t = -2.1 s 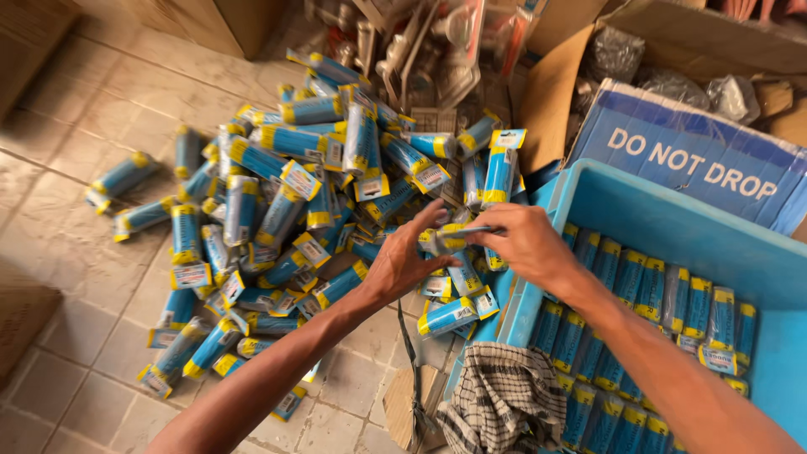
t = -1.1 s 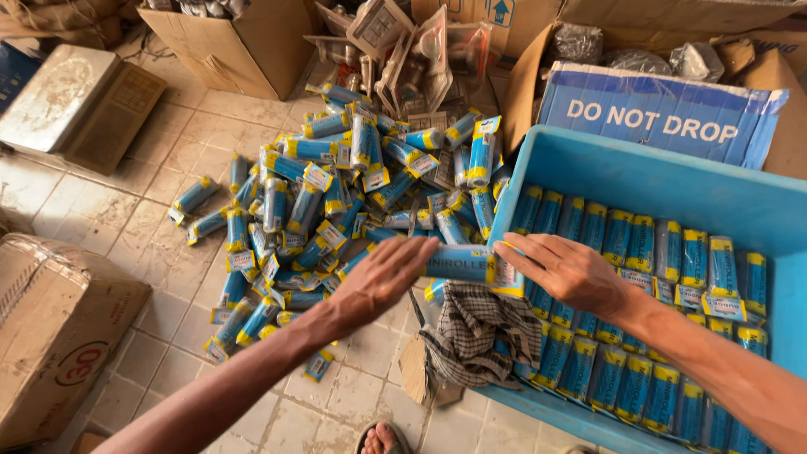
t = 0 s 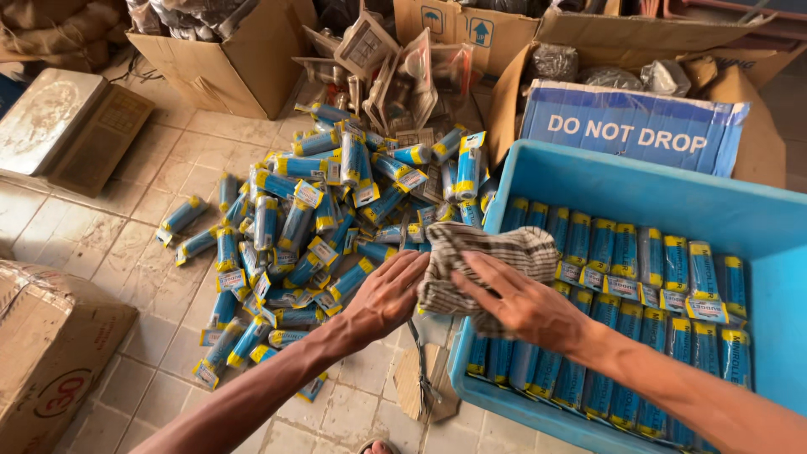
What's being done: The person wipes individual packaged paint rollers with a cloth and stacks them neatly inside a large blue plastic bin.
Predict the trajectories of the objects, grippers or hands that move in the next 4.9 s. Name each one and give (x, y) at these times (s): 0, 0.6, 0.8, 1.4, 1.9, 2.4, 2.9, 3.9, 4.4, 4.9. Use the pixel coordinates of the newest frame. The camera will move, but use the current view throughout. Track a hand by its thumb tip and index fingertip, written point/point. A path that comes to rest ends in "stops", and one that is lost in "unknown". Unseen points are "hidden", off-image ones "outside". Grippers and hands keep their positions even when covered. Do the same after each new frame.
blue and yellow packaged paint roller: (428, 266) (415, 267) (407, 266) (395, 229) (437, 255) (438, 256) (420, 255) (407, 245) (467, 270) (685, 304)
checkered cloth: (485, 267) (460, 254) (483, 258) (491, 276) (511, 294) (529, 223) (457, 259) (520, 310) (475, 329) (475, 329)
left hand: (420, 290)/(433, 274) (398, 271)/(413, 254) (383, 273)/(399, 258) (363, 247)/(362, 223) (403, 274)/(419, 233) (410, 273)/(412, 249) (404, 263)/(414, 246) (361, 258)/(370, 238) (432, 274)/(438, 250) (647, 285)/(660, 231)
right hand: (489, 292)/(453, 276) (485, 276)/(458, 252) (480, 271)/(450, 262) (513, 280)/(484, 255) (503, 260)/(485, 239) (522, 237)/(536, 227) (495, 267)/(472, 239) (517, 320)/(470, 293) (480, 307)/(469, 268) (636, 322)/(677, 262)

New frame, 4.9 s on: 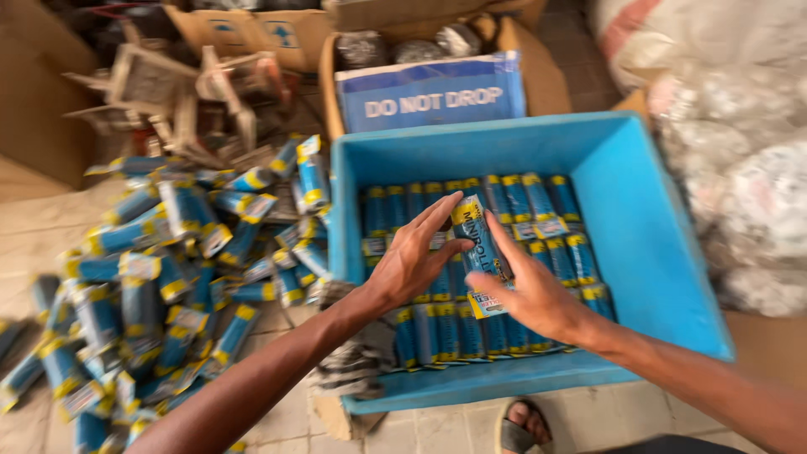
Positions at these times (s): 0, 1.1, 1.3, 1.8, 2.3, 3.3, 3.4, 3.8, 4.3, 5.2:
blue and yellow packaged paint roller: (479, 256) (552, 198) stops
blue and yellow packaged paint roller: hidden hidden hidden hidden (319, 262) (268, 278) (281, 259) (298, 237) (326, 286) (272, 290)
checkered cloth: (351, 353) (351, 353) (351, 353) (351, 353) (351, 353) (351, 353) (351, 353) (351, 353) (351, 353) (362, 330)
left hand: (468, 241)/(460, 190) (534, 221)/(532, 193) (530, 247)/(533, 219) (331, 252)/(322, 240) (282, 284)/(283, 267) (260, 299)/(262, 281) (239, 302)/(244, 273) (273, 270)/(293, 262) (299, 324)/(290, 276) (227, 314)/(229, 288)
right hand: (468, 278)/(488, 210) (541, 234)/(550, 200) (547, 241)/(542, 214) (413, 265)/(421, 260) (324, 270)/(307, 254) (265, 282)/(275, 261) (265, 267)/(275, 248) (252, 295)/(268, 278) (345, 298)/(318, 259) (388, 328)/(414, 317)

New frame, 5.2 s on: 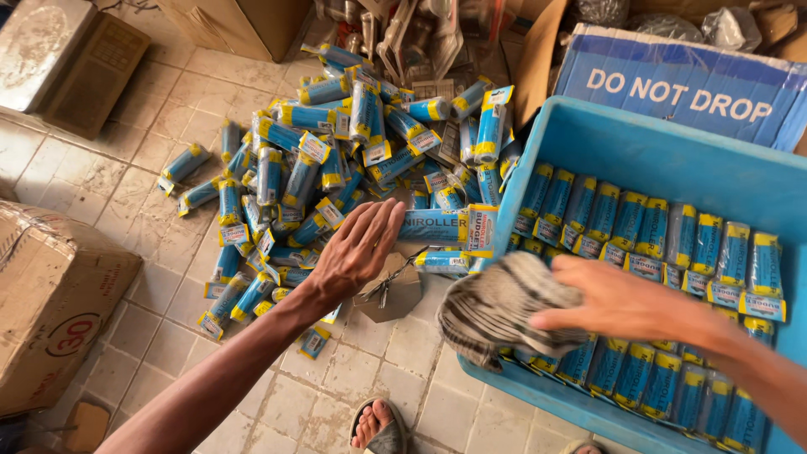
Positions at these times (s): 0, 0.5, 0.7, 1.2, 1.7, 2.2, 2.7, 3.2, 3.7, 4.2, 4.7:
blue and yellow packaged paint roller: (439, 228) (452, 248) (458, 257) (449, 232) (450, 236) (461, 219) (493, 235) (485, 233) (476, 229) (465, 226) (422, 203)
checkered cloth: (504, 308) (513, 272) (515, 262) (512, 225) (518, 216) (539, 295) (565, 279) (507, 222) (513, 221) (516, 215) (589, 266)
left hand: (388, 231)/(401, 208) (437, 271)/(449, 245) (434, 265)/(456, 243) (407, 236)/(420, 222) (418, 238)/(434, 224) (416, 229)/(427, 200) (431, 243)/(457, 229) (437, 255)/(438, 235) (427, 248)/(449, 233) (415, 236)/(439, 224) (376, 226)/(382, 208)
right hand: (531, 319)/(557, 321) (459, 297)/(433, 251) (510, 286)/(468, 259) (517, 248)/(489, 224) (494, 260)/(462, 235) (515, 255)/(518, 195) (536, 227)/(526, 239) (478, 273)/(436, 255) (493, 273)/(457, 258) (540, 243)/(510, 223) (611, 245)/(591, 209)

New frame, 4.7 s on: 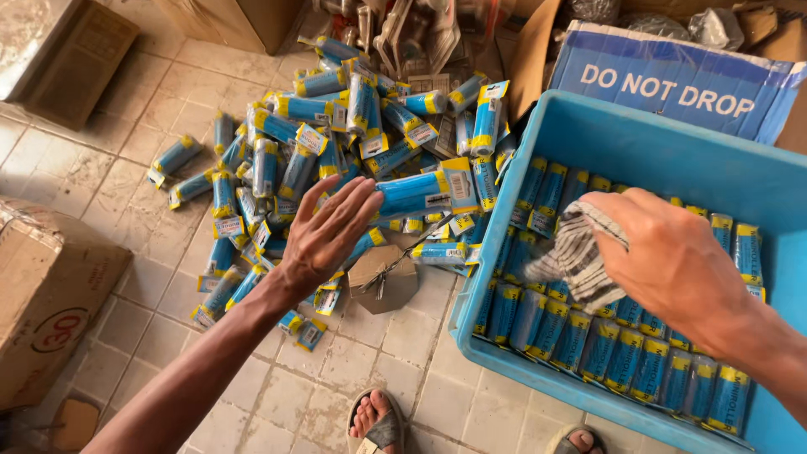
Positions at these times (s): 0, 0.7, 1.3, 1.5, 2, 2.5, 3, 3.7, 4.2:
blue and yellow packaged paint roller: (419, 193) (434, 221) (686, 250) (774, 259) (798, 257) (786, 248) (783, 247) (755, 254) (751, 256)
checkered cloth: (580, 255) (457, 275) (474, 264) stops
left hand: (373, 216)/(379, 198) (388, 236)/(401, 215) (602, 233)/(630, 182) (699, 257)/(725, 211) (725, 281)/(725, 273) (719, 276)/(718, 264) (710, 276)/(718, 263) (702, 281)/(733, 262) (679, 288)/(726, 263)
right hand: (601, 234)/(582, 200) (462, 278)/(446, 254) (618, 257)/(640, 210) (672, 275)/(730, 236) (739, 280)/(777, 259) (725, 269)/(757, 249) (726, 268)/(751, 251) (712, 281)/(730, 268) (720, 300)/(728, 285)

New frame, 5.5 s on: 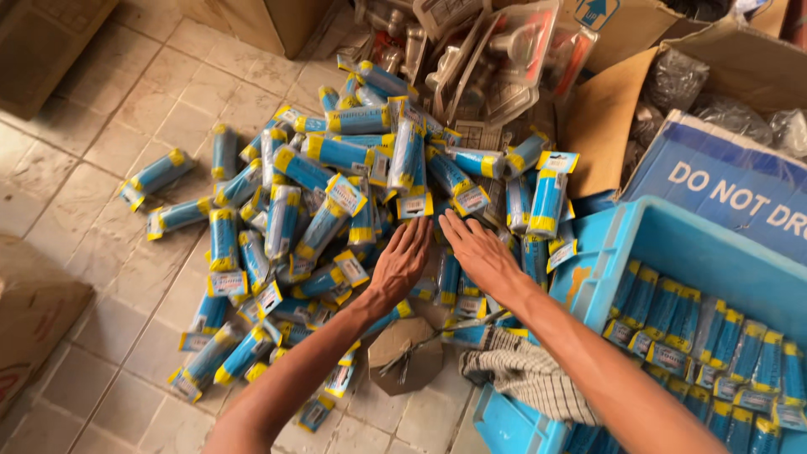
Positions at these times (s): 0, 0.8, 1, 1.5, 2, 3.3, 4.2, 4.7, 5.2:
blue and yellow packaged paint roller: (436, 218) (454, 241) (478, 263) (557, 374) (529, 359) (595, 392) (591, 388) (589, 385) (562, 318)
checkered cloth: (530, 376) (530, 376) (530, 376) (530, 376) (530, 376) (606, 410) (617, 399) (620, 417) (565, 405)
left hand: (426, 247)/(433, 226) (441, 265)/(436, 235) (474, 303)/(469, 268) (514, 402)/(552, 375) (470, 352)/(500, 338) (546, 393)/(564, 375) (571, 424)/(576, 397) (560, 403)/(582, 389) (493, 353)/(516, 314)
right hand: (457, 253)/(441, 220) (475, 238)/(492, 233) (472, 277)/(471, 260) (549, 377)/(521, 327) (601, 346)/(580, 300) (645, 394)/(667, 367) (594, 414)/(578, 401) (609, 394)/(591, 382) (607, 409)/(596, 399)

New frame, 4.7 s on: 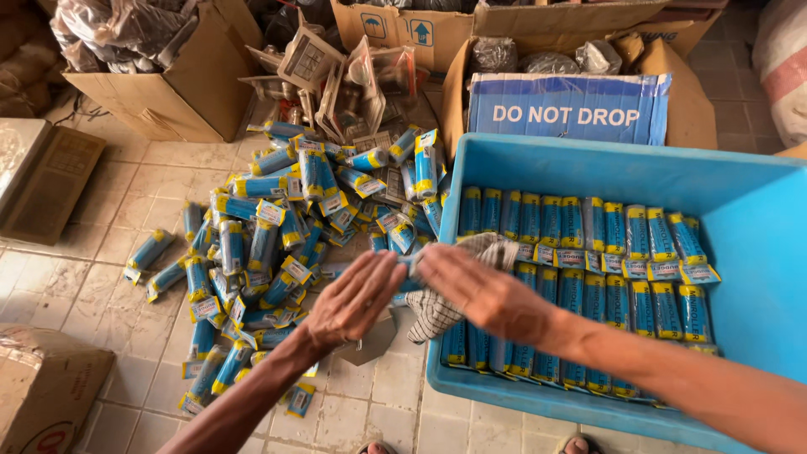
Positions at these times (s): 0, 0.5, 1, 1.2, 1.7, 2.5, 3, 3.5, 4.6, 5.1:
blue and yellow packaged paint roller: (410, 265) (375, 226) (416, 259) (419, 265) (426, 279) (419, 246) (401, 257) (402, 261) (360, 235) (430, 262)
checkered cloth: (456, 288) (444, 306) (431, 300) (431, 300) (462, 298) (435, 276) (435, 276) (441, 273) (449, 257) (453, 305)
left hand: (389, 282)/(406, 269) (331, 261)/(337, 231) (381, 276)/(391, 252) (393, 287)/(397, 262) (389, 286)/(413, 269) (378, 274)/(393, 255) (365, 281)/(387, 261) (361, 284)/(382, 263) (327, 264)/(327, 243) (393, 282)/(399, 260)
right hand: (456, 279)/(419, 266) (475, 297)/(475, 297) (477, 270)/(427, 263) (475, 278)/(434, 254) (463, 273)/(466, 269) (438, 284)/(409, 277) (463, 266)/(432, 259) (475, 275)/(452, 257) (481, 252)/(463, 225) (509, 292)/(503, 270)

